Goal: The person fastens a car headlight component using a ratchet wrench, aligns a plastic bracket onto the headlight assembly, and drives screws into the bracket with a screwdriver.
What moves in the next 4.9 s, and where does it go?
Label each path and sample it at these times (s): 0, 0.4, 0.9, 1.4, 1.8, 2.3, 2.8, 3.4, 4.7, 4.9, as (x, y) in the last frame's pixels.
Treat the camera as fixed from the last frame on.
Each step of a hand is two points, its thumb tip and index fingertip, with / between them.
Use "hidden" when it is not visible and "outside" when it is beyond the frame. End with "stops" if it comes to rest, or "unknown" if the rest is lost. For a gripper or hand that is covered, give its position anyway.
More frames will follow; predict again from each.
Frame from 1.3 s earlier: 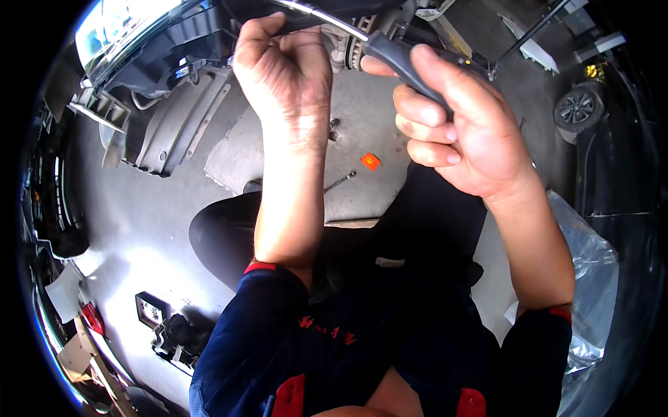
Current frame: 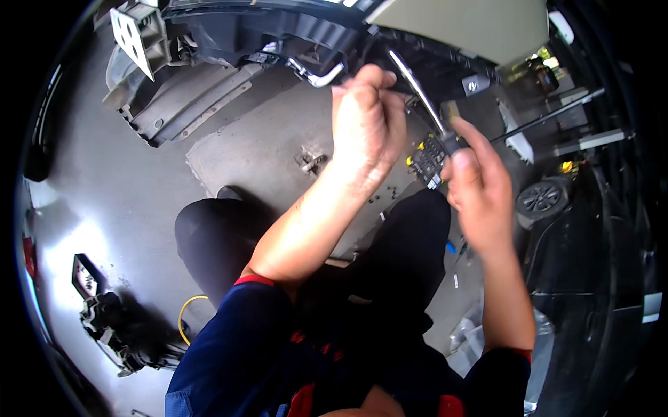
black-handled socket screwdriver: (444, 133) (456, 139) (462, 140) (437, 145) (497, 141) (491, 110) (499, 110) (443, 174) (448, 129) (450, 133)
long black plastic bracket: (436, 67) (436, 67) (436, 67) (436, 67) (429, 68) (417, 66) (418, 72) (432, 92) (456, 82) (452, 84)
left hand: (382, 76)/(381, 82) (401, 74)/(395, 66) (387, 70)/(386, 40) (392, 74)/(388, 48) (373, 79)/(372, 83) (341, 55)/(367, 57) (352, 68)/(358, 71) (389, 91)/(395, 86) (408, 92)/(427, 92) (410, 95)/(427, 95)
right hand: (461, 155)/(447, 131) (478, 155)/(445, 139) (461, 163)/(462, 144) (443, 162)/(427, 135) (467, 137)/(475, 143) (475, 82)/(473, 82) (476, 81)/(485, 82) (454, 199)/(436, 168) (456, 152)/(438, 114) (444, 158)/(441, 109)

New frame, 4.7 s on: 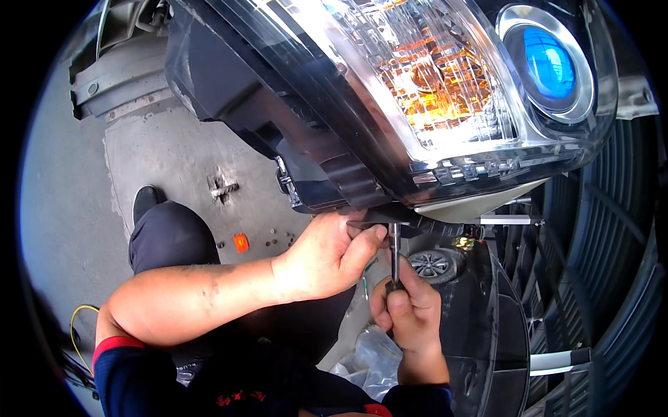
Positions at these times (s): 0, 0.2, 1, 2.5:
left hand: (376, 229)/(390, 227) (375, 229)/(388, 226) (377, 231)/(393, 230) (400, 235)/(410, 226)
right hand: (396, 299)/(391, 252) (382, 297)/(396, 250) (392, 292)/(405, 263) (412, 303)/(379, 283)

